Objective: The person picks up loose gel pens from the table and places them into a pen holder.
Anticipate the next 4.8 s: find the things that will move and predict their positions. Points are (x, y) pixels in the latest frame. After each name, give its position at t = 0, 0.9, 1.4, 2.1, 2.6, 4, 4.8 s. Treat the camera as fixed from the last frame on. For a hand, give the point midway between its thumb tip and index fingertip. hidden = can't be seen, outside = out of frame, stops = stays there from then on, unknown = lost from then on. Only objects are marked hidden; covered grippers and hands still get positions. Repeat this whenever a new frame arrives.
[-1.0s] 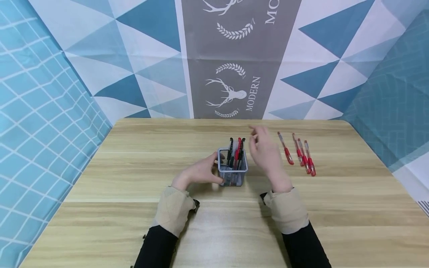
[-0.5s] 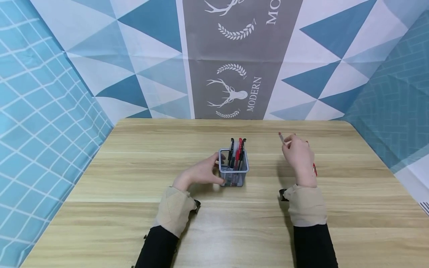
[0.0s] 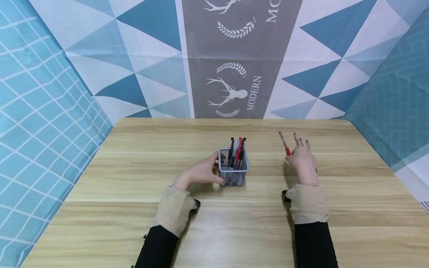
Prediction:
red gel pen: (286, 147) (285, 148) (286, 149) (285, 145) (291, 142) (275, 136) (239, 147)
right hand: (287, 158) (291, 165) (289, 166) (294, 157) (299, 142) (293, 117) (249, 129)

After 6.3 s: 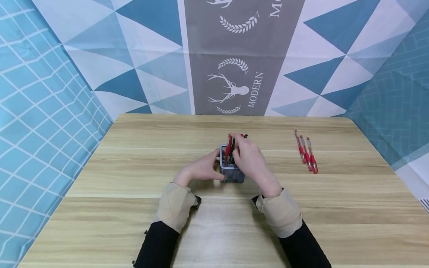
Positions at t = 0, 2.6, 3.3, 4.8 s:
red gel pen: (312, 155) (312, 153) (317, 149) (299, 127)
right hand: (229, 141) (317, 172) (328, 162) (319, 108)

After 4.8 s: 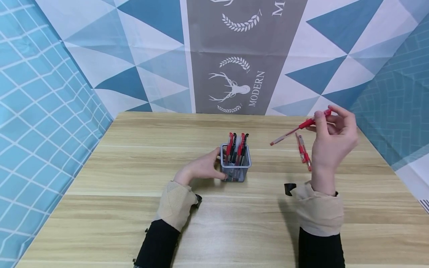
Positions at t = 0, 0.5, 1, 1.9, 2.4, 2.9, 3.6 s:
red gel pen: (301, 127) (268, 128) (240, 138) (227, 149) stops
right hand: (322, 108) (284, 110) (245, 122) (223, 138) (226, 134) (222, 138) (245, 129)

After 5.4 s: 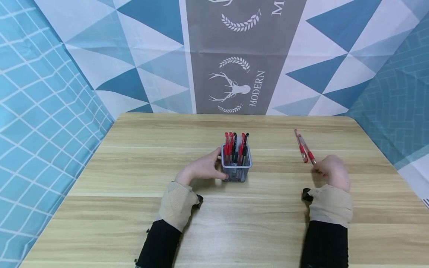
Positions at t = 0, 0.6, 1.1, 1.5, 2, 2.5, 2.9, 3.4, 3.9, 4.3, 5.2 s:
red gel pen: (308, 151) (318, 143) (328, 136) (309, 131) (286, 130) (262, 138) (247, 149) stops
right hand: (315, 172) (333, 150) (350, 131) (333, 118) (309, 112) (272, 119) (248, 134) (244, 137) (267, 129) (295, 135) (304, 164)

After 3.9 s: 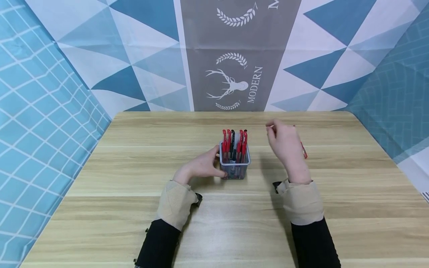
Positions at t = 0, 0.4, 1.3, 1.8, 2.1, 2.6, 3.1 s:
red gel pen: (304, 150) (302, 147) (299, 142) (304, 135) (308, 136) (271, 130) hidden
right hand: (265, 126) (294, 131) (303, 160) (316, 141) (324, 117) (285, 111) unknown

